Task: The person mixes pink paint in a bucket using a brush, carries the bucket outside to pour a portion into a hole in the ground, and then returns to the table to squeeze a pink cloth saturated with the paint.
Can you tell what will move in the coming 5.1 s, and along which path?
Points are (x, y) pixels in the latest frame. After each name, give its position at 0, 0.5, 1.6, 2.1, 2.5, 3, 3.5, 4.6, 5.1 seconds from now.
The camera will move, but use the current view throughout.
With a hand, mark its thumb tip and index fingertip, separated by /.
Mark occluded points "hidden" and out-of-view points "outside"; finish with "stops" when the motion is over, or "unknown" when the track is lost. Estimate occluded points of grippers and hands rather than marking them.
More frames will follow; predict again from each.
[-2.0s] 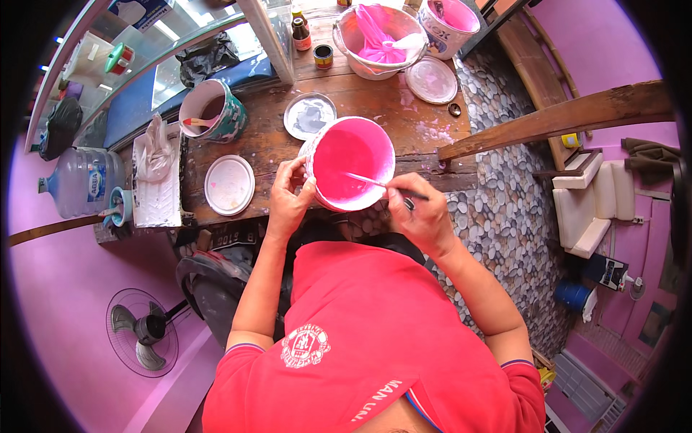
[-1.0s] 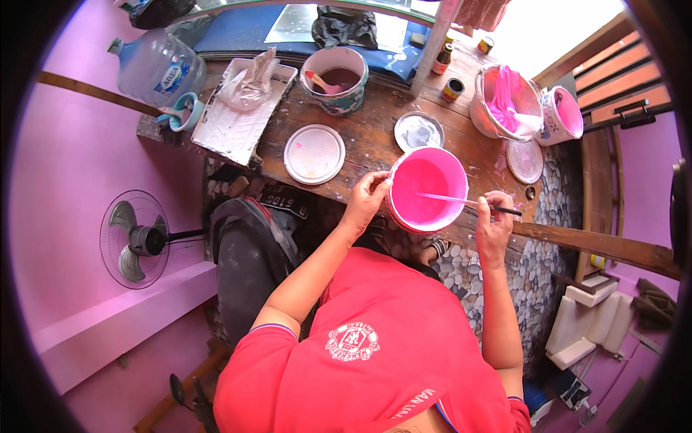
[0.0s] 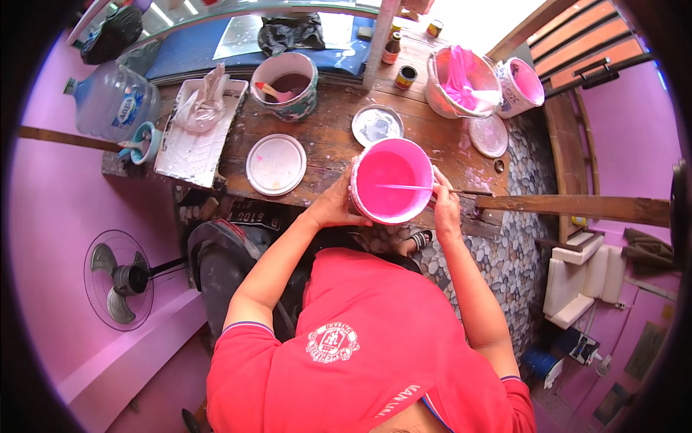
white and red bucket of pink paint: (391, 181) (414, 197) (549, 304) (578, 251) (593, 190) (586, 109) (563, 54) outside outside
thin black-handled paintbrush: (435, 189) (456, 207) (567, 317) (597, 263) (613, 196) (599, 108) (577, 54) outside outside
left hand: (368, 226)/(357, 159) (390, 240)/(389, 175) (524, 329)/(544, 285) (558, 275)/(563, 238) (579, 217)/(575, 181) (585, 135)/(575, 110) (565, 76)/(549, 52) outside outside
right hand: (438, 184)/(432, 168) (465, 204)/(458, 187) (570, 312)/(569, 303) (600, 259)/(597, 252) (614, 192)/(610, 186) (601, 105)/(595, 100) (578, 50)/(572, 48) outside outside

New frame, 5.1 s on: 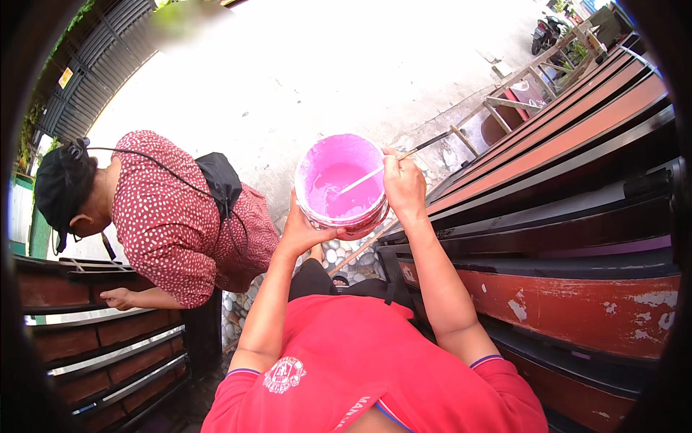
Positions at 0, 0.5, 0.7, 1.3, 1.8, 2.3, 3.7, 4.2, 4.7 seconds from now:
white and red bucket of pink paint: (343, 185) (383, 117) (397, 96) (417, 48) (440, 34) (464, 53) (466, 103) stops
thin black-handled paintbrush: (394, 162) (419, 118) (427, 99) (440, 54) (452, 47) (467, 65) (460, 116) (457, 120) (457, 121)
left hand: (340, 229)/(309, 185) (367, 148)/(362, 114) (380, 120)/(379, 92) (402, 56)/(405, 51) (427, 29)/(438, 28) (455, 43)/(467, 49) (467, 98)/(476, 107) stops
right hand: (390, 156)/(384, 153) (424, 111)/(419, 111) (433, 93)/(429, 94) (440, 49)/(440, 51) (456, 44)/(454, 48) (471, 65)/(470, 69) (463, 117)/(462, 114) stops

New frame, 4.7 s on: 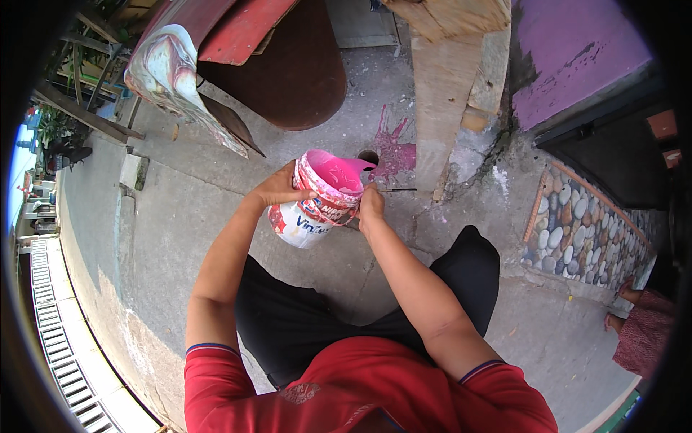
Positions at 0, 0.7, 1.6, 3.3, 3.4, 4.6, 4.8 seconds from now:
white and red bucket of pink paint: (319, 196) (314, 195) (311, 191) (314, 182) (312, 182) (299, 176) (303, 175)
thin black-handled paintbrush: (378, 189) (376, 188) (375, 189) (352, 182) (351, 182) (337, 177) (341, 178)
left hand: (315, 198)/(306, 160) (314, 193)/(303, 156) (316, 187)/(304, 151) (303, 224)/(283, 166) (302, 225)/(282, 167) (298, 216)/(261, 163) (299, 216)/(268, 161)
right hand: (370, 183)/(354, 190) (367, 180)/(350, 187) (365, 180)/(351, 184) (361, 171)/(354, 163) (360, 172)/(353, 163) (346, 174)/(339, 148) (350, 173)/(344, 149)

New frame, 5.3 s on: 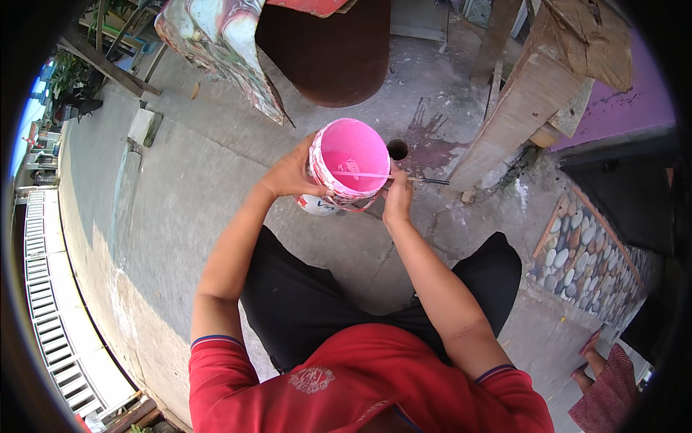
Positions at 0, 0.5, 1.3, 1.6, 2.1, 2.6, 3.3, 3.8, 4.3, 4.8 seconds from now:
white and red bucket of pink paint: (346, 166) (341, 160) (353, 154) (351, 155) (359, 154) (346, 157) (338, 160) (349, 153) stops
thin black-handled paintbrush: (390, 178) (399, 176) (414, 178) (414, 178) (410, 171) (386, 169) (402, 173) (414, 178) (414, 177) (399, 169)
left hand: (329, 193)/(321, 131) (341, 169)/(338, 118) (366, 153)/(364, 108) (366, 154)/(362, 107) (352, 169)/(350, 115) (324, 199)/(311, 134) (339, 157)/(335, 116) (363, 146)/(354, 107) (362, 150)/(354, 108) (334, 173)/(334, 119)
right hand: (397, 170)/(385, 160) (397, 168)/(381, 162) (408, 165)/(394, 162) (410, 165)/(393, 161) (411, 164)/(396, 158) (398, 161)/(391, 147) (397, 164)/(380, 160) (405, 162)/(389, 157) (406, 163)/(390, 159) (406, 161)/(390, 152)

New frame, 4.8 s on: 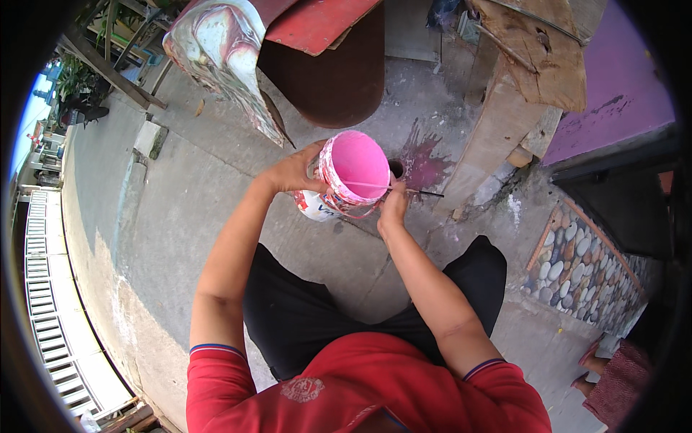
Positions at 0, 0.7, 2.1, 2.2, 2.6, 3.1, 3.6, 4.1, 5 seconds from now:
white and red bucket of pink paint: (347, 175) (344, 176) (340, 198) (333, 211) (259, 314) hidden hidden (232, 231) (319, 172)
thin black-handled paintbrush: (391, 188) (389, 188) (395, 213) (398, 225) (411, 337) hidden hidden (352, 266) (427, 198)
left hand: (329, 194)/(330, 143) (326, 194)/(327, 142) (306, 251)/(294, 176) (291, 269)/(280, 186) (177, 344)/(186, 262) unknown
right hand: (398, 181)/(384, 173) (393, 181)/(381, 174) (400, 207)/(394, 181) (403, 218)/(396, 187) (439, 337)/(415, 237) unknown

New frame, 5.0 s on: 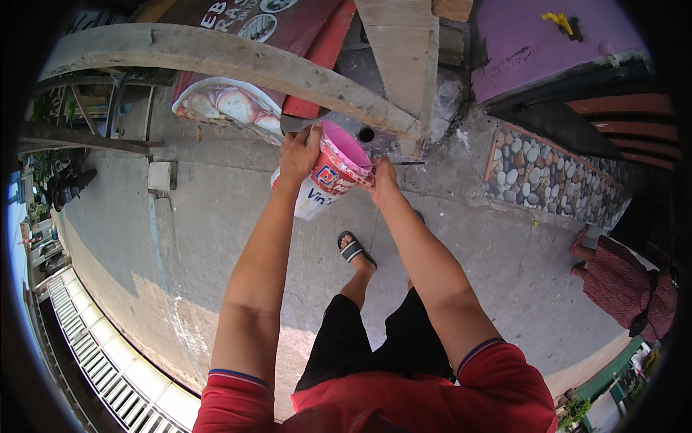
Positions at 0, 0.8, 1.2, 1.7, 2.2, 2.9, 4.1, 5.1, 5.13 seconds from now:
white and red bucket of pink paint: (333, 169) (337, 166) (339, 167) (373, 209) (473, 251) (619, 259) hidden hidden hidden
thin black-handled paintbrush: (387, 163) (391, 161) (381, 169) (420, 209) (518, 263) (623, 289) hidden hidden hidden
left hand: (318, 127)/(310, 124) (330, 125)/(318, 115) (314, 144)/(311, 135) (337, 228)/(331, 204) (426, 256)/(427, 229) (609, 240)/(609, 228) (673, 180)/(670, 174) unknown
right hand: (379, 157)/(364, 159) (381, 153)/(368, 157) (385, 162)/(369, 158) (421, 204)/(416, 181) (522, 262)/(523, 234) (626, 286)/(631, 273) unknown

